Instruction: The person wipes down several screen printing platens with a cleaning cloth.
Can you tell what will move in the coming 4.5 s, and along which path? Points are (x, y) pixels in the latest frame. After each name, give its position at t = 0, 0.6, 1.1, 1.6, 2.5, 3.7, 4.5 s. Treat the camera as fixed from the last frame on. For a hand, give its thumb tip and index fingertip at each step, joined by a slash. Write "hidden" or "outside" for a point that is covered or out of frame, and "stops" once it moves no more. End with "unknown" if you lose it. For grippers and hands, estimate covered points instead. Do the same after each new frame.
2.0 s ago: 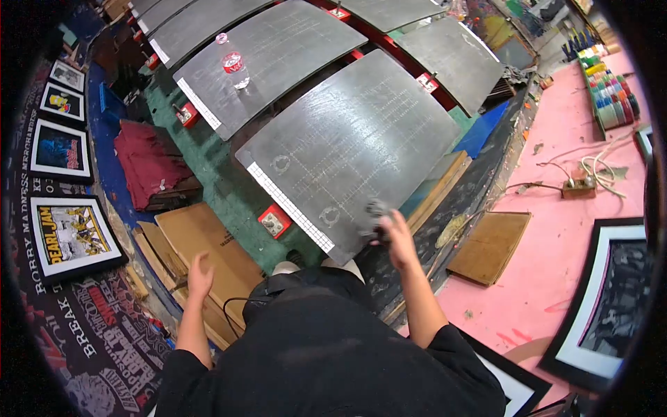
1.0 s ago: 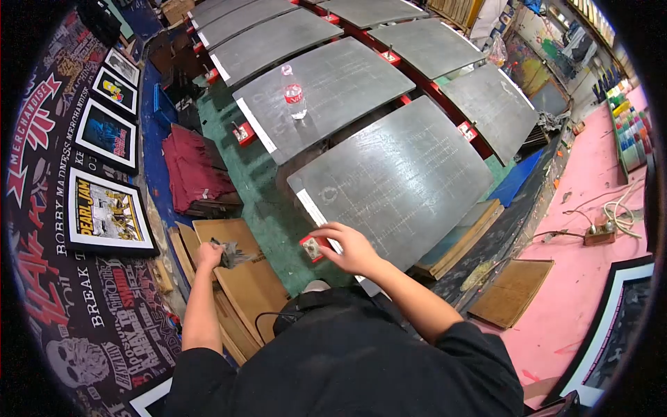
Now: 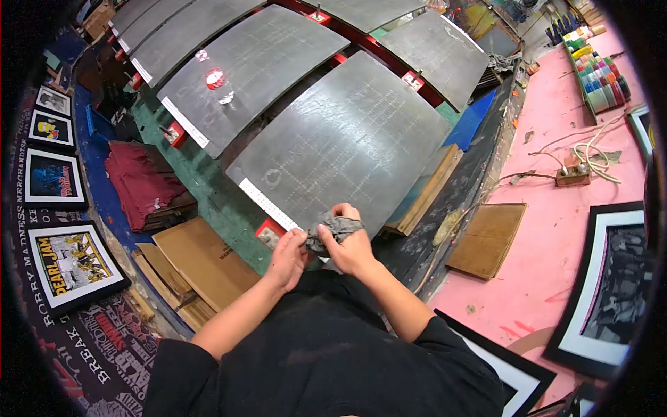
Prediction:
gray cleaning cloth: (333, 230) (404, 176) (346, 164) (410, 113) (255, 208) (382, 73) (247, 197)
left hand: (302, 233)/(304, 237) (401, 176)/(401, 175) (274, 246)/(263, 245) (306, 239)/(326, 234) (292, 251)/(301, 244) (291, 250)/(302, 244) (292, 253)/(303, 250)
right hand: (323, 222)/(332, 214) (410, 165)/(403, 160) (354, 163)/(342, 151) (408, 114)/(412, 108) (274, 205)/(254, 207) (381, 78)/(379, 67) (268, 194)/(251, 201)

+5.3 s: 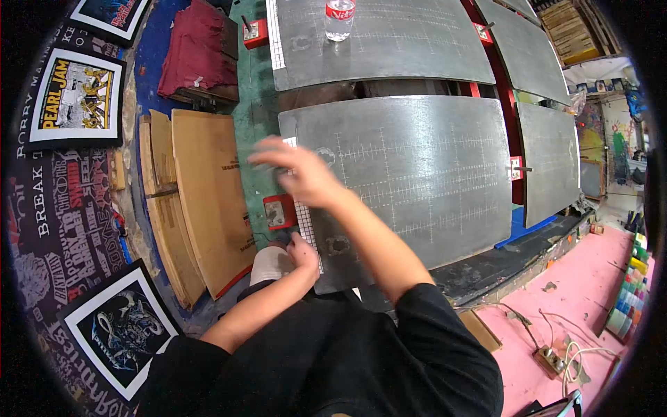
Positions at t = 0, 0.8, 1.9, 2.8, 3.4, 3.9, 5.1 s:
gray cleaning cloth: hidden (464, 214) (435, 242) (361, 143) (375, 107) (507, 194) (517, 201)
left hand: (291, 233)/(303, 241) (302, 244)/(321, 254) (301, 254)/(321, 270) (290, 229)/(306, 223) (290, 232)/(304, 230) (288, 234)/(300, 235) (289, 233)/(302, 237)
right hand: (289, 177)/(256, 161) (462, 223)/(472, 206) (432, 251)/(440, 239) (370, 162)/(369, 126) (386, 124)/(373, 103) (503, 195)/(518, 194) (519, 197)/(520, 188)

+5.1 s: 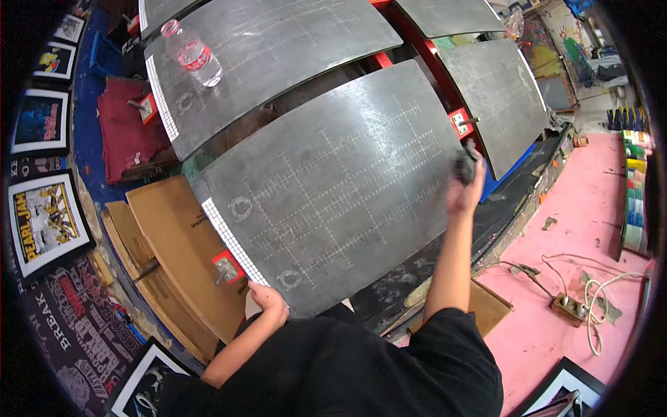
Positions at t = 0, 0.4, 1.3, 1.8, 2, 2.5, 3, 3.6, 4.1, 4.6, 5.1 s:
gray cleaning cloth: (465, 166) (336, 159) (246, 319) (237, 329) (364, 257) (362, 257) (228, 286) (220, 238) (378, 212) (477, 193) (482, 196)
left hand: (248, 280)/(264, 277) (249, 279)/(264, 274) (261, 289)/(284, 284) (244, 297)/(273, 296) unknown
right hand: (465, 161)/(464, 150) (348, 180)/(334, 164) (269, 316)/(250, 309) (267, 321)/(250, 316) (366, 270)/(360, 251) (370, 269)/(367, 247) (248, 278)/(233, 276) (258, 224)/(231, 225) (247, 230)/(234, 232) (471, 198)/(475, 183) (474, 200)/(479, 185)

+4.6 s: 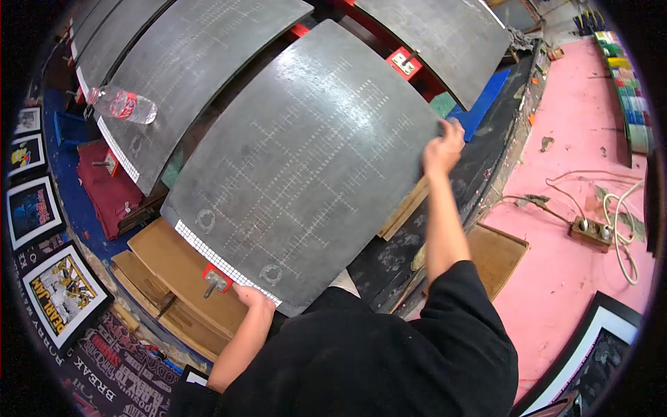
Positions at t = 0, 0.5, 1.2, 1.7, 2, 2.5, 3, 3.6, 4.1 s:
gray cleaning cloth: (443, 128) (448, 130) (407, 135) (399, 149) (253, 323) (234, 319) (285, 162) (186, 140) (413, 110)
left hand: (233, 272)/(248, 255) (232, 270)/(249, 255) (242, 279)/(257, 264) (259, 295)/(288, 288) (249, 298)/(278, 295) (177, 310)/(190, 299) (159, 292)/(168, 285) (156, 212)/(182, 212) (150, 202)/(179, 208)
right hand: (438, 136)/(437, 119) (441, 138)/(440, 119) (402, 153)/(397, 138) (397, 163)/(391, 141) (280, 311)/(257, 309) (257, 316)/(233, 310) (283, 174)/(278, 154) (200, 172)/(190, 164) (402, 111)/(413, 100)

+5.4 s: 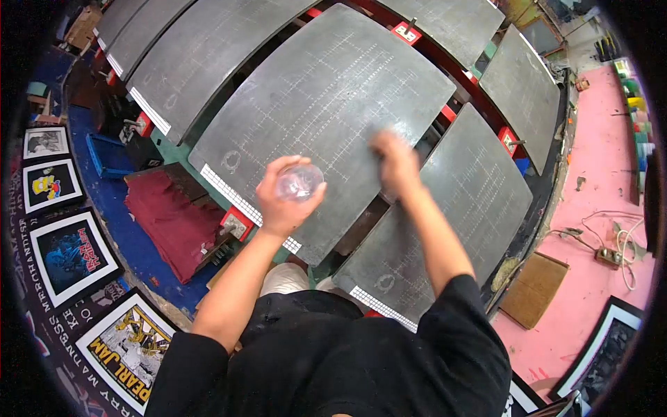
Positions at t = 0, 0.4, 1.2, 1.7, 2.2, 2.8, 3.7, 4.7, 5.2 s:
gray cleaning cloth: (375, 140) (421, 93) (268, 108) (268, 142) (322, 215) outside outside (478, 280) (541, 168)
clear plastic bottle with red label: (297, 183) (141, 275) (200, 311) (203, 307) (189, 272) (322, 330) hidden (438, 343) (463, 323)
left hand: (320, 192)/(287, 153) (150, 273)/(119, 267) (203, 307)/(184, 303) (203, 303)/(186, 300) (194, 286)/(177, 271) (348, 361)/(352, 348) (427, 376)/(426, 364) (466, 340)/(452, 348) (490, 315)/(476, 329)
right hand: (386, 165)/(373, 154) (420, 110)/(413, 93) (282, 123)/(271, 114) (283, 155)/(265, 147) (345, 227)/(322, 213) outside outside (481, 274)/(475, 270) (539, 175)/(540, 159)

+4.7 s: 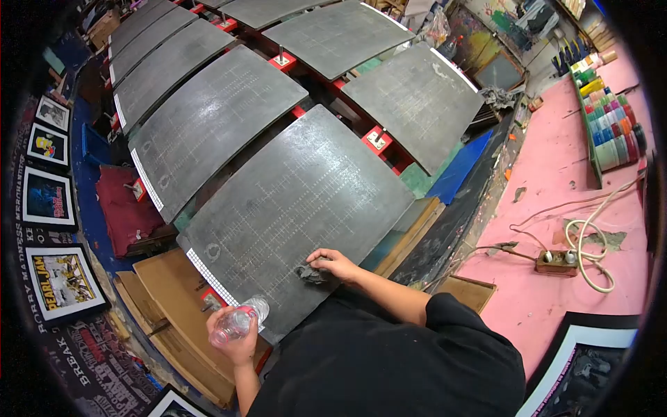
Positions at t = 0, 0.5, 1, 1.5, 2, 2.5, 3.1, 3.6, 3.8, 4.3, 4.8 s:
gray cleaning cloth: (311, 273) (400, 150) (392, 86) (392, 92) (406, 89) (433, 48) (402, 67) (436, 66) (432, 35) (409, 19) hidden
clear plastic bottle with red label: (239, 320) (252, 291) (344, 223) (391, 135) (430, 138) (468, 105) (463, 86) (476, 74) (487, 75) (484, 60) (483, 50)
left hand: (253, 319)/(223, 310) (268, 286)/(227, 282) (349, 222)/(322, 226) (402, 139)/(385, 124) (426, 138)/(420, 129) (468, 108)/(462, 100) (469, 91)/(462, 82) (479, 77)/(476, 72) (489, 76)/(487, 74) (483, 61)/(484, 57) (480, 50)/(484, 51)
right hand: (312, 265)/(308, 262) (393, 156)/(399, 142) (389, 90)/(392, 84) (390, 96)/(392, 88) (406, 91)/(404, 84) (435, 51)/(432, 44) (415, 65)/(408, 65) (440, 60)/(436, 61) (437, 39)/(431, 35) (410, 21)/(404, 18) (427, 28)/(430, 34)

